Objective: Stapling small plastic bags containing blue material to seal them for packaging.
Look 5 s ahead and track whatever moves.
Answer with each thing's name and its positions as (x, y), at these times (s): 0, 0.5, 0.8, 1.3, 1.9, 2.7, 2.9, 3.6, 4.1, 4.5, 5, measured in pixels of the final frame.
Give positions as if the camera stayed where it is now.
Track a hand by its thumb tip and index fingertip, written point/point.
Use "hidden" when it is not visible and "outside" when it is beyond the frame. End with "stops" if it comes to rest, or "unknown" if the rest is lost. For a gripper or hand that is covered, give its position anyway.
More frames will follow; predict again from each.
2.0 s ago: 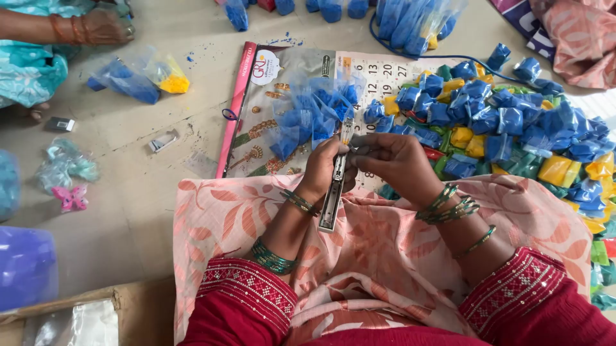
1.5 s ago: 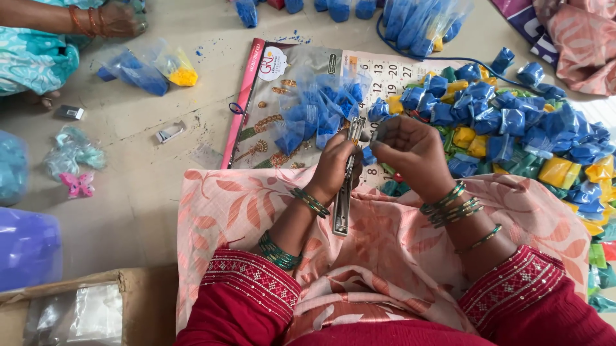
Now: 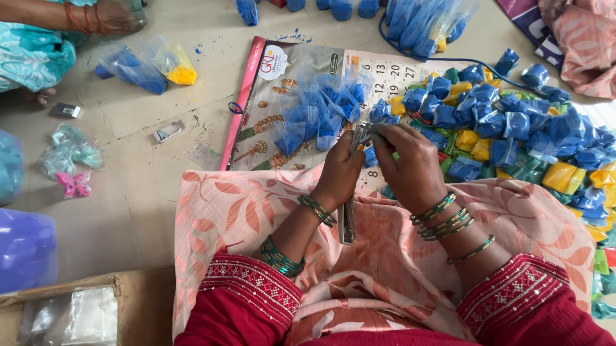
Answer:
metal stapler: (350, 181) (352, 179) (352, 179) (353, 179) (353, 181) (347, 180) (349, 174) (374, 152) (425, 144) (354, 192) (367, 193)
left hand: (362, 153)/(364, 142) (363, 151)/(364, 141) (363, 151)/(365, 142) (366, 154)/(364, 144) (364, 150)/(368, 147) (356, 140)/(366, 137) (340, 124)/(359, 134) (351, 126)/(392, 140) (345, 144)/(356, 154) (328, 141)/(336, 141) (334, 143)/(342, 142)
right hand: (376, 140)/(375, 127) (371, 142)/(378, 128) (373, 142)/(378, 134) (376, 142)/(380, 134) (374, 133)/(375, 123) (393, 131)/(393, 116) (368, 214)/(372, 125) (375, 160)/(392, 112) (417, 121)/(413, 122) (351, 203)/(362, 190) (371, 162)/(385, 162)

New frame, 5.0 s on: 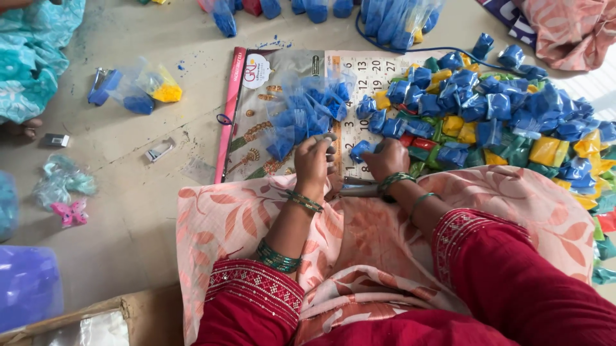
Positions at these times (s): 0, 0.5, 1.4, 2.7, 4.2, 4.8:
small bag of blue powder: (362, 151) (368, 137) (383, 122) stops
left hand: (327, 139)/(334, 138) (354, 143)/(355, 123) (356, 120)/(363, 119) (357, 130)/(356, 119) (350, 122)/(361, 124) (361, 134)/(361, 126)
right hand: (365, 155)/(378, 153) (379, 129)/(376, 126) (383, 121)/(375, 106) (379, 120)/(379, 111) (390, 129)/(375, 121) (382, 123)/(372, 121)

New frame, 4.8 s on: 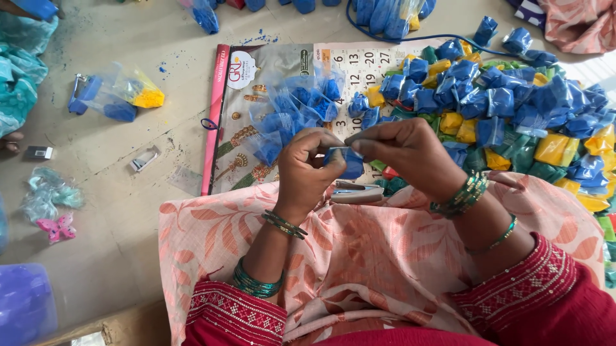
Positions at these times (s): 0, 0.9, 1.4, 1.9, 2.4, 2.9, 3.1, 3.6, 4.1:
metal stapler: (357, 193) (357, 193) (357, 193) (361, 162) (357, 180) (357, 178) (354, 174) (363, 165) (351, 173)
small bag of blue powder: (346, 161) (326, 150) (304, 147) (307, 157) (326, 162) (326, 163) (321, 154) (325, 148) (326, 158)
left hand: (340, 157)/(340, 149) (324, 137)/(325, 128) (302, 129)/(309, 128) (313, 142)/(319, 141) (338, 155)/(339, 153) (336, 159)/(339, 156) (339, 163)/(338, 146) (343, 168)/(338, 152) (318, 144)/(321, 150)
right hand: (361, 148)/(352, 144) (344, 147)/(342, 141) (347, 167)/(346, 161) (352, 180)/(355, 157) (352, 204)/(340, 176) (347, 196)/(334, 180) (348, 193)/(338, 169) (349, 181)/(345, 158) (341, 189)/(346, 164)

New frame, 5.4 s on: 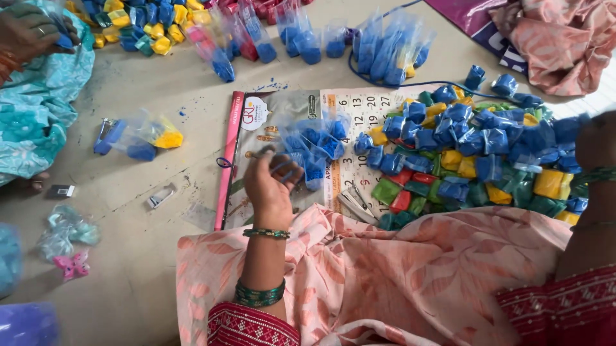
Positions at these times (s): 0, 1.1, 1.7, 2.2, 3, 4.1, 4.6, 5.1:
small bag of blue powder: (315, 169) (344, 150) (340, 167) (332, 158) (366, 154) (355, 157) (327, 143) (324, 146)
left hand: (269, 153)/(275, 149) (286, 152)/(291, 146) (290, 160)/(295, 155) (304, 159)/(310, 157) (336, 163)/(342, 152) (341, 158)/(348, 159) (326, 151)/(331, 147) (328, 153)/(334, 150)
right hand: (585, 126)/(591, 128) (355, 153)/(359, 160) (351, 172)/(353, 157) (345, 153)/(347, 146) (383, 131)/(387, 125) (410, 120)/(408, 109) (339, 175)/(348, 156) (337, 177)/(347, 157)

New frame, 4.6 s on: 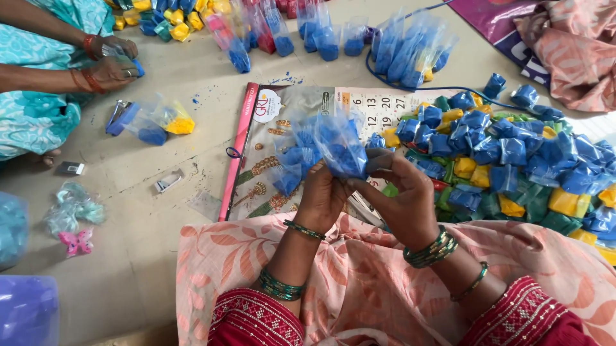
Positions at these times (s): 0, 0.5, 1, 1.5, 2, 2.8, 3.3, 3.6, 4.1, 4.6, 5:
small bag of blue powder: (344, 152) (341, 155) (356, 170) (364, 173) (352, 167) (368, 163) (376, 160) (373, 162) (370, 168) (372, 169) (374, 176)
left hand: (340, 158)/(347, 154) (343, 160)/(349, 158) (351, 163)/(359, 163) (354, 167)/(363, 167) (346, 167)/(354, 166) (352, 162)/(358, 163) (377, 167)/(367, 161) (368, 161)/(362, 158) (368, 161)/(363, 155) (370, 167)/(366, 166) (369, 171)/(367, 171)
right hand: (354, 185)/(364, 167) (352, 187)/(364, 167) (390, 164)/(376, 137) (391, 167)/(390, 155) (385, 171)/(389, 165) (379, 159)/(387, 161) (387, 156)/(393, 156) (384, 159)/(390, 158) (378, 163)/(381, 160) (384, 157)/(388, 155) (378, 163)/(375, 150)

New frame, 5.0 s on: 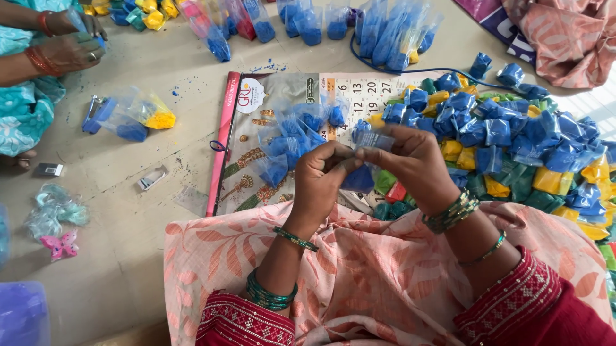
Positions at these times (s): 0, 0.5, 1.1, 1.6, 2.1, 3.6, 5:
small bag of blue powder: (363, 165) (362, 161) (362, 162) (363, 166) (350, 166) (341, 154) (338, 154)
left hand: (358, 160)/(355, 160) (315, 146)/(310, 140) (316, 157)/(315, 156) (326, 165)/(326, 160) (345, 180)/(335, 150) (336, 144)/(332, 146) (324, 144)/(319, 127)
right hand: (366, 152)/(363, 138) (359, 152)/(357, 158) (367, 151)/(369, 153) (372, 165)/(374, 165) (364, 165)/(365, 159) (348, 155)/(345, 144) (347, 155)/(346, 148)

